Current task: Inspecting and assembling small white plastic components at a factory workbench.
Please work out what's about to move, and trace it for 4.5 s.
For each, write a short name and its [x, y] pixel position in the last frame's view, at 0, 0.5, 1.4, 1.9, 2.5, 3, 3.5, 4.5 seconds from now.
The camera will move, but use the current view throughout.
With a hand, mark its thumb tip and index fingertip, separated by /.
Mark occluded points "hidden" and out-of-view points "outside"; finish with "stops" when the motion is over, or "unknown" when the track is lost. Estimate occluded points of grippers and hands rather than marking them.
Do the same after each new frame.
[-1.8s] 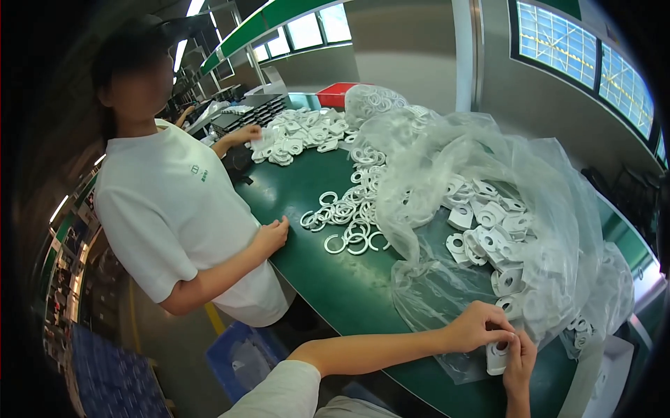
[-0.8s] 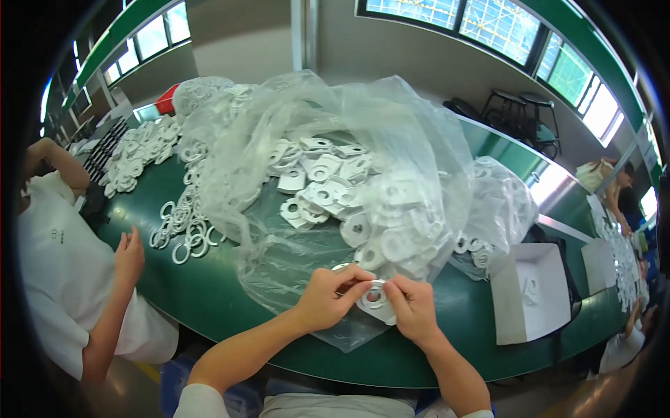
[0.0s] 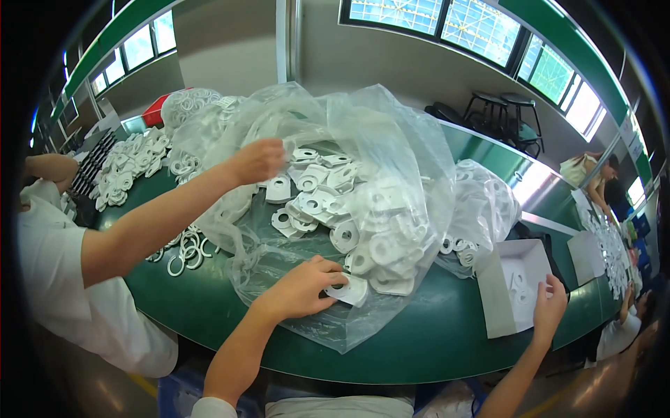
white plastic plate with round hole: [348, 288] [349, 267] [363, 313] [354, 313] [357, 299] [353, 298] [359, 294] [356, 304]
small white round insert: hidden [451, 250] [356, 303] [351, 305] [350, 291] [348, 290] [355, 285] [353, 295]
white C-shaped ring: hidden hidden [186, 260] [185, 254] [338, 268] [345, 287] [353, 283] [349, 288]
left hand: [332, 301]/[344, 283] [337, 259]/[345, 249] [351, 297]/[356, 283] [204, 265]/[199, 260] [326, 287]/[336, 280] [323, 300]/[343, 297] [332, 289]/[339, 271] [344, 292]/[348, 281]
right hand: [541, 283]/[545, 276] [451, 249]/[455, 239] [365, 307]/[353, 288] [357, 308]/[346, 300] [371, 279]/[348, 285] [361, 293]/[344, 284] [361, 298]/[352, 277] [362, 288]/[350, 288]

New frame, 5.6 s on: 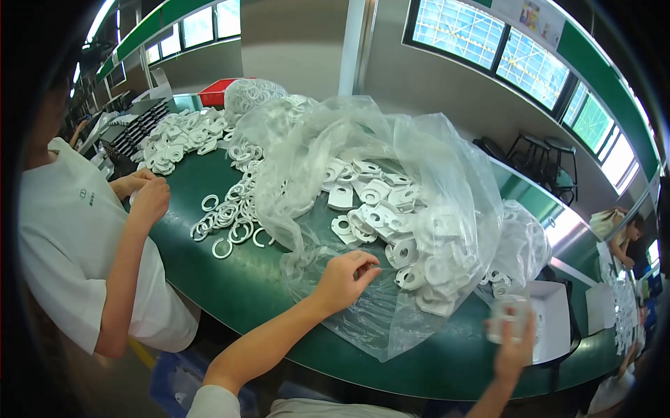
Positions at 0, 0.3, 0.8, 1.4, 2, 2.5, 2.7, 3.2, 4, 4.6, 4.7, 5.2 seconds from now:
white plastic plate with round hole: [509, 320] [559, 328] hidden hidden hidden hidden hidden hidden hidden hidden hidden hidden
white plastic plate with round hole: [402, 252] [397, 250] [395, 259] [412, 304] [411, 322] [392, 325] [390, 324] [388, 323] [409, 304] [408, 309] stops
small white round insert: hidden hidden [486, 279] [410, 299] [408, 314] [390, 317] [387, 316] [384, 315] [405, 294] [406, 299] stops
white C-shaped ring: [263, 237] [263, 237] [263, 237] [263, 237] [263, 237] [263, 237] [260, 243] [265, 263] [406, 290] [408, 297] stops
left hand: [380, 272]/[377, 266] [393, 253]/[389, 244] [361, 252]/[374, 251] [402, 296]/[412, 279] [380, 310]/[390, 294] [264, 261]/[262, 257] [264, 256]/[260, 253] [261, 254]/[257, 248] [394, 280]/[394, 278] [397, 288]/[401, 281] stops
right hand: [507, 320]/[519, 303] [559, 327]/[569, 316] [479, 281]/[484, 277] [409, 316]/[417, 287] [407, 321]/[401, 306] [388, 325]/[383, 311] [387, 324]/[381, 310] [384, 322]/[379, 309] [426, 295]/[401, 287] [405, 311]/[403, 288] stops

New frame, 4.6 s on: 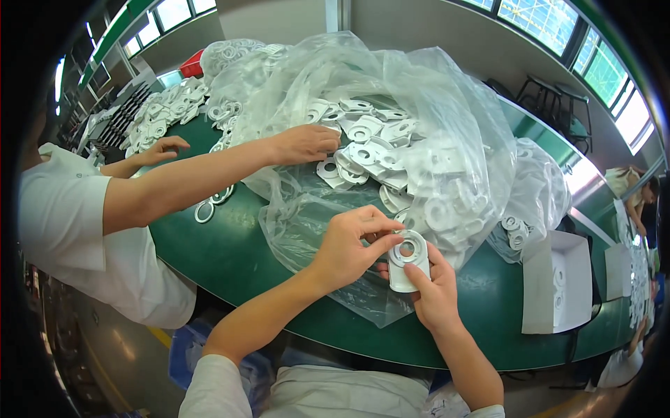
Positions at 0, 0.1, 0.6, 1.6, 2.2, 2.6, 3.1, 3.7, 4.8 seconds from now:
white plastic plate with round hole: [408, 262] [411, 260] [413, 262] [414, 278] [418, 274] [407, 281] [410, 279] [441, 276] hidden
white plastic plate with round hole: [411, 223] [411, 223] [411, 223] [411, 223] [411, 223] [411, 223] [411, 223] [411, 223] [397, 219]
small white round insert: [407, 250] [410, 249] [411, 250] [412, 268] [415, 263] [406, 271] [422, 269] [440, 267] hidden
white C-shaped ring: [407, 248] [410, 247] [412, 248] [414, 260] [417, 259] [412, 263] [425, 263] [439, 263] hidden
left hand: [395, 237]/[399, 228] [394, 236]/[398, 225] [395, 240]/[402, 230] [404, 258]/[411, 250] [408, 264]/[419, 245] [405, 258]/[408, 250] [407, 259]/[409, 251] [388, 218]/[389, 218] [368, 219]/[385, 218]
right hand: [406, 265]/[403, 237] [409, 264]/[407, 236] [411, 267]/[407, 239] [424, 256]/[409, 268] [442, 248]/[411, 260] [413, 267]/[401, 266] [405, 273]/[402, 267] [462, 265]/[447, 266] [506, 242]/[515, 243]

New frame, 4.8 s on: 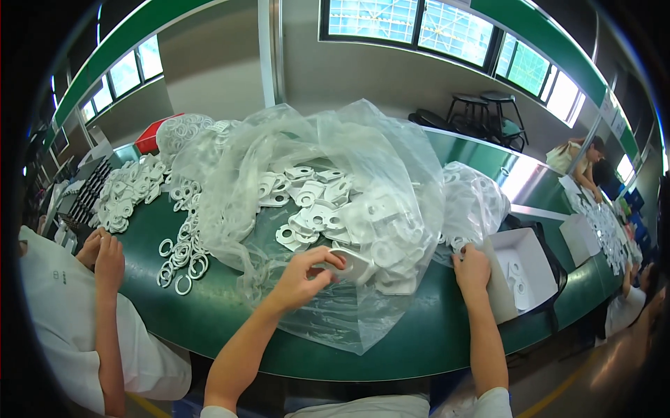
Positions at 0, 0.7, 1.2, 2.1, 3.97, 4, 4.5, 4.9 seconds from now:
white plastic plate with round hole: [351, 265] [363, 284] [375, 295] [357, 318] [363, 293] stops
small white round insert: [461, 250] [361, 275] [369, 285] [346, 312] [359, 283] stops
white C-shaped ring: [183, 284] [183, 284] [183, 284] [195, 299] [358, 276] stops
left hand: [326, 272]/[339, 267] [353, 278]/[360, 261] [360, 284]/[369, 272] [200, 303]/[190, 298] [343, 281]/[347, 269] stops
right hand: [455, 257]/[464, 256] [374, 271]/[375, 272] [368, 287]/[359, 273] [348, 315]/[340, 304] [362, 297]/[356, 271] stops

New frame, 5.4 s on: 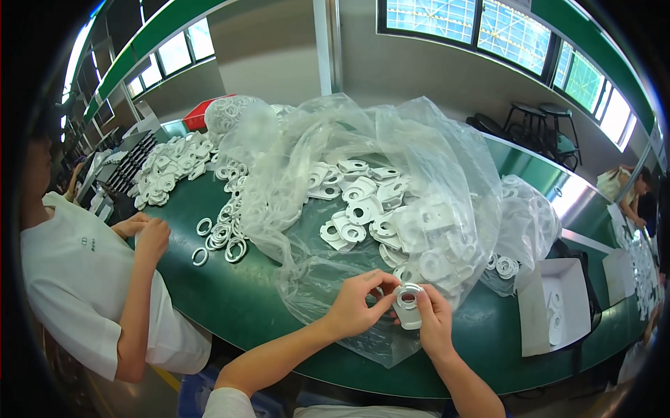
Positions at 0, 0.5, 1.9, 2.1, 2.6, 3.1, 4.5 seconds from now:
white plastic plate with round hole: [409, 306] [400, 316] hidden [554, 322] hidden hidden hidden
white plastic plate with round hole: [408, 274] [408, 274] [353, 273] [374, 289] [397, 293] [401, 301] [395, 310]
small white round insert: [408, 298] [399, 308] hidden hidden hidden hidden hidden
small white round insert: [507, 266] [507, 266] [507, 266] [504, 265] [460, 299] [403, 289] [390, 303]
left hand: [394, 295]/[399, 283] [397, 300]/[399, 291] [365, 276]/[360, 270] [382, 292]/[377, 284] [389, 289]/[392, 266] [395, 290]/[399, 272] [210, 275]/[210, 274]
right hand: [416, 294]/[403, 289] [408, 298]/[396, 303] [540, 301]/[547, 292] [498, 275]/[505, 271] [462, 285]/[459, 286] [418, 288]/[420, 272] [395, 302]/[387, 297]

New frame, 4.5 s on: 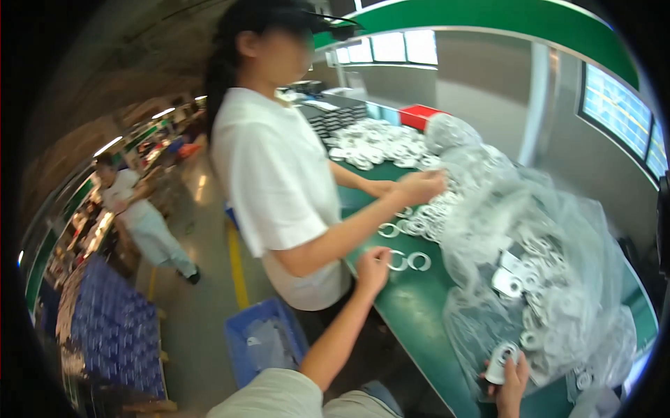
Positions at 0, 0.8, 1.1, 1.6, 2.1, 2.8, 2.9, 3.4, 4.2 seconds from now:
white plastic plate with round hole: [502, 364] [516, 356] [513, 356] [514, 358] [513, 360] [502, 368] [502, 368] [509, 366] [523, 364]
small white round insert: [506, 355] [525, 347] [523, 346] [523, 349] [522, 349] [511, 359] [511, 358] [518, 357] [529, 355]
white C-shaped ring: [397, 261] [529, 337] [521, 345] [522, 348] [519, 349] [513, 355] [513, 354] [513, 361] [528, 353]
left hand: [387, 251]/[385, 250] [521, 330]/[522, 330] [513, 341]/[512, 341] [513, 342]/[517, 337] [512, 343]/[514, 343] [512, 349]/[513, 349] [512, 349]/[513, 348] [510, 358]/[515, 352] [516, 354]/[534, 338]
right hand: [510, 357]/[505, 350] [513, 364]/[519, 344] [508, 364]/[517, 343] [515, 359]/[518, 345] [513, 361]/[516, 348] [512, 358]/[501, 362] [514, 357]/[502, 361] [513, 364]/[509, 366] [523, 370]/[533, 352]

